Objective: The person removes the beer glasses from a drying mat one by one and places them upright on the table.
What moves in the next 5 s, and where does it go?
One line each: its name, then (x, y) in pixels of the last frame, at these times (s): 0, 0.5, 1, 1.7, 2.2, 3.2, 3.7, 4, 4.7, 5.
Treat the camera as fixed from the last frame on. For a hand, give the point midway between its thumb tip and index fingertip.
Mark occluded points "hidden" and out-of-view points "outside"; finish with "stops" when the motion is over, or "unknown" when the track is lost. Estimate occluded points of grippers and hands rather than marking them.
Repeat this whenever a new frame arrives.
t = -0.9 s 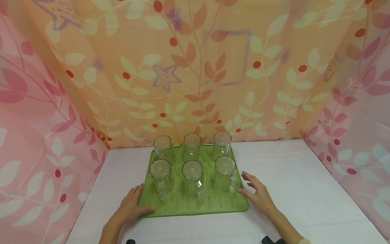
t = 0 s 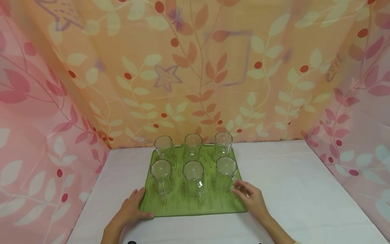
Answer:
clear glass beer mug: (226, 174) (227, 173) (227, 174) (227, 174) (230, 173) (237, 157) (237, 148) (235, 145) (228, 143) (227, 144)
right hand: (234, 187) (235, 188) (235, 188) (240, 186) (245, 183) (254, 169) (253, 160) (251, 156) (245, 154) (243, 154)

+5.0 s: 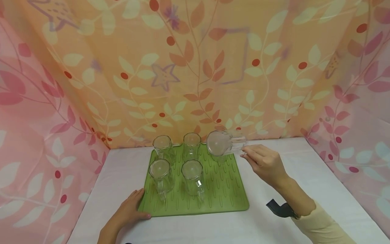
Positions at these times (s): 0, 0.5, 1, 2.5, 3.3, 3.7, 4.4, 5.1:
clear glass beer mug: (225, 143) (224, 144) (220, 146) (210, 147) (207, 149) (206, 151) (205, 150) (202, 150)
left hand: (146, 205) (141, 189) (138, 165) (186, 134) (200, 143) (202, 145) (202, 146) (198, 147)
right hand: (241, 153) (241, 154) (236, 157) (227, 160) (222, 163) stops

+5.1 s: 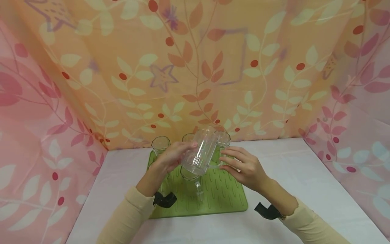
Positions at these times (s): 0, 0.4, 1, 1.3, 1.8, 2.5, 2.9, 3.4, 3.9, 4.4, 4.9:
clear glass beer mug: (201, 150) (201, 151) (201, 153) (201, 154) (200, 155) (199, 157) (201, 160) stops
left hand: (197, 148) (196, 149) (196, 151) (196, 151) (194, 152) (193, 154) (195, 157) (196, 159) stops
right hand: (220, 165) (223, 160) (227, 155) (228, 152) (226, 153) (224, 153) (222, 155) (223, 158) stops

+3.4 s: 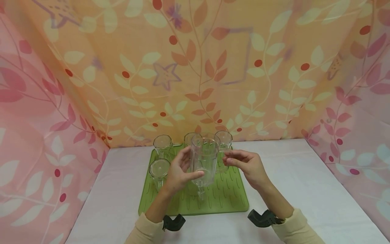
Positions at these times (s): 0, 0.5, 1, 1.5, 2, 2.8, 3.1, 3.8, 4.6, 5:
clear glass beer mug: (205, 161) (205, 162) (206, 162) (206, 160) (213, 151) (225, 137) (229, 133) (239, 126) (248, 125) (249, 129)
left hand: (198, 159) (199, 160) (201, 161) (200, 160) (199, 161) (188, 166) (174, 165) (151, 168) (145, 179) (145, 187)
right hand: (225, 158) (227, 160) (228, 159) (227, 157) (233, 152) (246, 140) (252, 137) (259, 131) (266, 132) (265, 135)

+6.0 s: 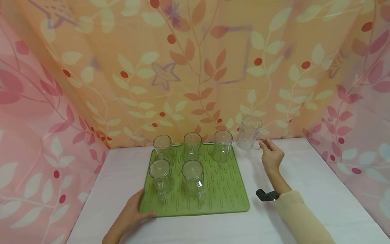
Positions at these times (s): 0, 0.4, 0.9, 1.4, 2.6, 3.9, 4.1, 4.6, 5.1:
right hand: (263, 140) (260, 142) (259, 144) (255, 146) (253, 146) (211, 178) (207, 184) (203, 191) (200, 194)

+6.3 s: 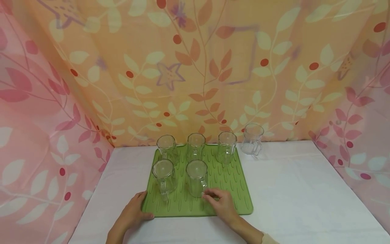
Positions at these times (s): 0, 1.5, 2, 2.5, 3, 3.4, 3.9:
clear glass beer mug: (197, 178) (202, 180) (207, 177) (213, 171) (217, 163) (220, 157) (221, 152)
right hand: (202, 197) (216, 188) (222, 185) (228, 177) (234, 171) (236, 164) (237, 159)

